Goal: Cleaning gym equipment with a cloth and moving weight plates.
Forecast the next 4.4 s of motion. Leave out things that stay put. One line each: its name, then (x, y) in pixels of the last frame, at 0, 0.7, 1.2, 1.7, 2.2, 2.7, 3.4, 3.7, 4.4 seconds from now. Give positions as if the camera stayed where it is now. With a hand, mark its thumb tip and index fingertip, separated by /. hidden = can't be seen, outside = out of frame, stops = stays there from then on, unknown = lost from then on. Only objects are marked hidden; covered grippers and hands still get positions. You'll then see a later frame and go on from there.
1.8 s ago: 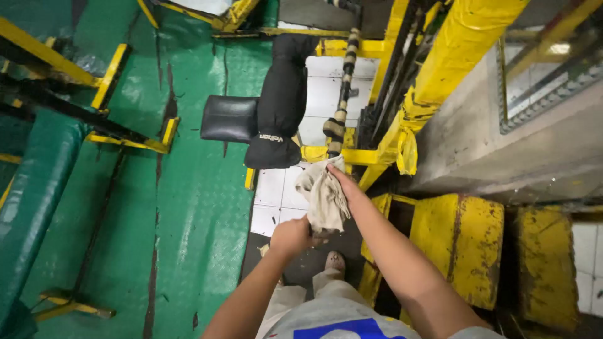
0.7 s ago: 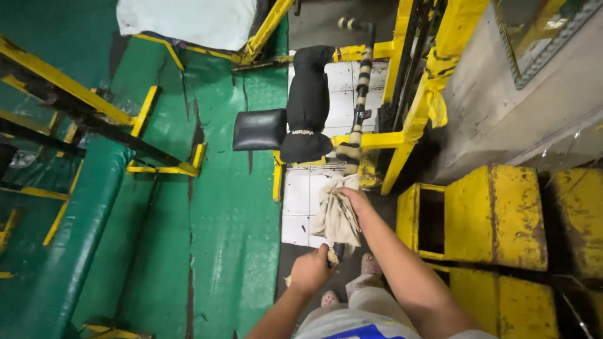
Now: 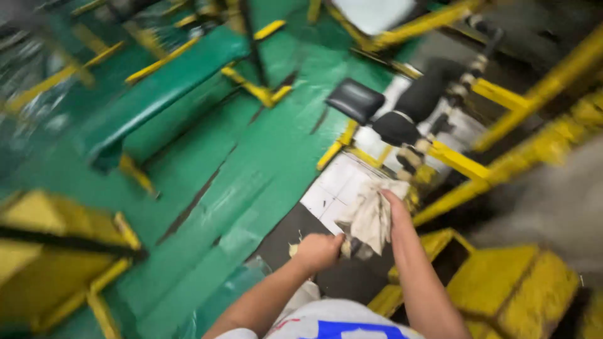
black pulldown bar with beige tape: (410, 162) (287, 216) (214, 263) (172, 203) (147, 103) (124, 96) (99, 72) (114, 69) (140, 82)
off-white cleaning cloth: (369, 213) (290, 257) (229, 293) (195, 247) (175, 154) (130, 139) (69, 120) (85, 121) (183, 89)
left hand: (337, 253)/(337, 242) (278, 330)/(268, 315) outside (160, 309)/(155, 297) (143, 178)/(136, 172) (82, 135)/(83, 138) (19, 99)/(19, 100) (32, 88)/(33, 91) (73, 117)/(75, 121)
right hand: (383, 189)/(373, 189) (282, 237)/(273, 246) (207, 264)/(199, 277) (179, 228)/(172, 238) (157, 130)/(150, 139) (110, 119)/(102, 123) (62, 99)/(51, 100) (80, 95)/(72, 98) (159, 69)/(168, 68)

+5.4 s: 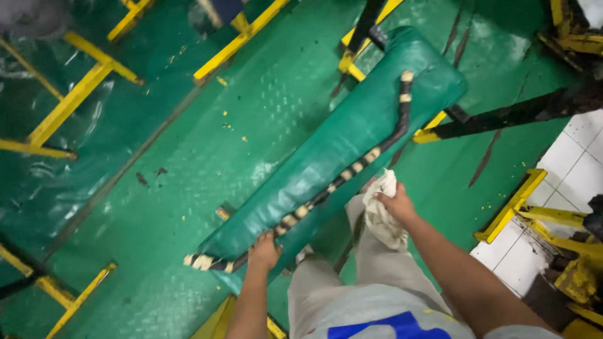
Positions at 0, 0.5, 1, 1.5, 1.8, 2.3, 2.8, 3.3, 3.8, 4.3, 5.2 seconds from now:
black pulldown bar with beige tape: (320, 197) (339, 184) (352, 164) (353, 154) (361, 139) (390, 177) (387, 241) (392, 234) (378, 226) (381, 223) (391, 228)
off-white cleaning cloth: (381, 209) (419, 160) (429, 100) stops
left hand: (281, 247)/(270, 229) (373, 167)/(365, 160) (419, 105)/(399, 93) (425, 101)/(409, 87) (433, 87)/(419, 76) (482, 90)/(470, 71) (497, 106)/(488, 82) (486, 103)/(480, 83) (482, 94)/(474, 81) (482, 96)/(473, 84) (481, 102)/(471, 73)
right hand: (376, 194)/(392, 182) (430, 131)/(441, 127) (428, 90)/(438, 67) (411, 79)/(409, 73) (443, 68)/(439, 50) (509, 33)/(489, 30) (530, 88)/(538, 23) (519, 93)/(497, 66) (535, 45)/(508, 30) (517, 43)/(501, 56) (510, 91)/(488, 74)

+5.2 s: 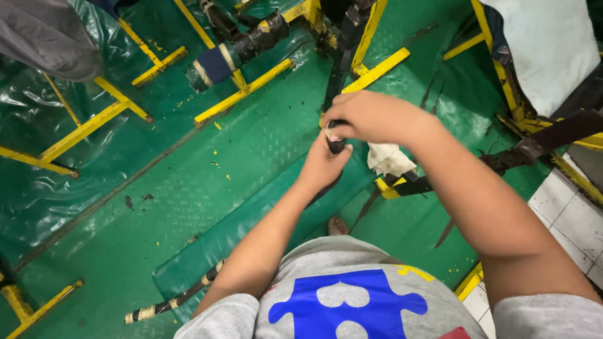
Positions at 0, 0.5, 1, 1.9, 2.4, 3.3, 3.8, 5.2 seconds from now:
black pulldown bar with beige tape: (269, 231) (267, 232) (270, 231) (269, 236) (261, 244) (262, 231) (282, 210) (275, 195)
off-white cleaning cloth: (388, 158) (388, 158) (388, 158) (388, 158) (388, 158) (388, 158) (388, 158) (358, 153)
left hand: (351, 148)/(344, 128) (355, 152)/(348, 126) (354, 154)/(347, 129) (351, 163)/(351, 157) (353, 171)/(343, 143) (345, 160)/(339, 151) (360, 152)/(353, 144) (340, 309)/(342, 306)
right hand: (334, 136)/(326, 125) (341, 148)/(332, 135) (332, 153)/(336, 131) (325, 152)/(329, 140) (329, 151)/(340, 143) (355, 150)/(352, 148) (361, 191)/(367, 177) (350, 147)/(353, 130)

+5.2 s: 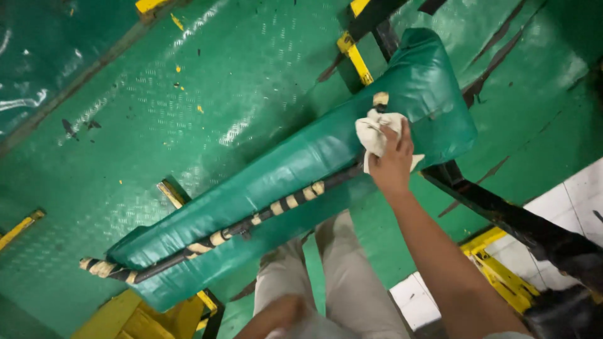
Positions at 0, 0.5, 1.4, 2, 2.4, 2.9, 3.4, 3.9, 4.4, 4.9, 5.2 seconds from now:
black pulldown bar with beige tape: (241, 228) (246, 232) (248, 223) (222, 236) (205, 247) (196, 251) (185, 260) (205, 243) (214, 241) (210, 240) (218, 237)
off-white cleaning cloth: (382, 137) (381, 145) (365, 176) (325, 189) (242, 231) (198, 252) (178, 257) (128, 270) (130, 274) (221, 242) (259, 220)
left hand: outside/(319, 334) (337, 196)/(323, 162) (335, 185)/(325, 156) (271, 219)/(258, 195) (217, 265)/(197, 245) (187, 266)/(157, 252) (141, 289)/(104, 287) (155, 273)/(137, 273) (153, 276)/(133, 278) (146, 279)/(110, 291) (168, 280)/(126, 278)
right hand: (375, 152)/(388, 127) (355, 152)/(366, 127) (344, 184)/(349, 165) (303, 201)/(303, 186) (224, 251)/(213, 233) (179, 278)/(166, 262) (161, 283)/(137, 287) (114, 293)/(85, 293) (117, 294)/(89, 294) (212, 267)/(188, 257) (243, 248)/(222, 224)

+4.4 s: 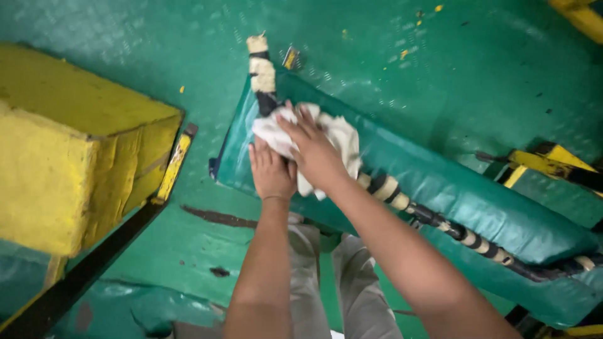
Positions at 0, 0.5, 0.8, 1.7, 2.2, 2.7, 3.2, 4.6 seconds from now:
black pulldown bar with beige tape: (421, 214) (420, 210) (418, 212) (402, 270) outside outside outside outside
off-white cleaning cloth: (313, 143) (455, 233) (465, 240) (471, 289) outside outside outside outside
left hand: (292, 158)/(273, 135) (301, 160)/(264, 128) (344, 195)/(325, 149) (362, 272)/(360, 243) outside outside outside outside
right hand: (292, 148)/(278, 115) (428, 245)/(437, 217) (424, 243)/(454, 215) (438, 283)/(449, 263) outside outside outside outside

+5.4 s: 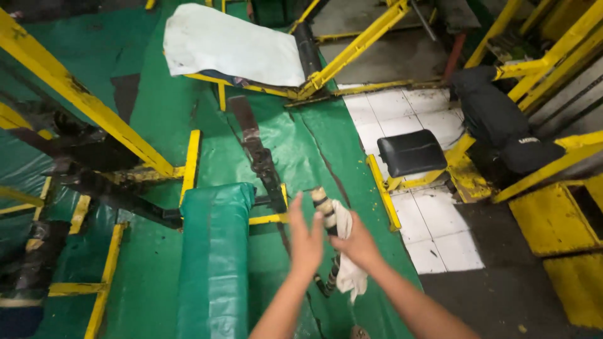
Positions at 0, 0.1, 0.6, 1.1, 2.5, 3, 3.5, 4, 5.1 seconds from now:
black pulldown bar with beige tape: (334, 250) (329, 254) (322, 264) (320, 262) (309, 260) (315, 261) (315, 261) (300, 260) (330, 248)
off-white cleaning cloth: (349, 254) (342, 269) (334, 267) (330, 265) (317, 269) (323, 268) (323, 260) (314, 269) (349, 258)
left hand: (320, 217)/(302, 198) (327, 214)/(308, 195) (320, 234)/(309, 213) (318, 230)/(307, 210) (308, 219)/(298, 199) (315, 220)/(304, 200) (314, 221)/(303, 201) (298, 219)/(288, 199) (317, 244)/(309, 230)
right hand: (330, 239)/(342, 216) (329, 249)/(342, 223) (333, 245)/(336, 227) (330, 243)/(337, 225) (319, 245)/(329, 230) (326, 242)/(336, 229) (325, 233)/(332, 221) (304, 261)/(319, 230) (341, 244)/(348, 217)

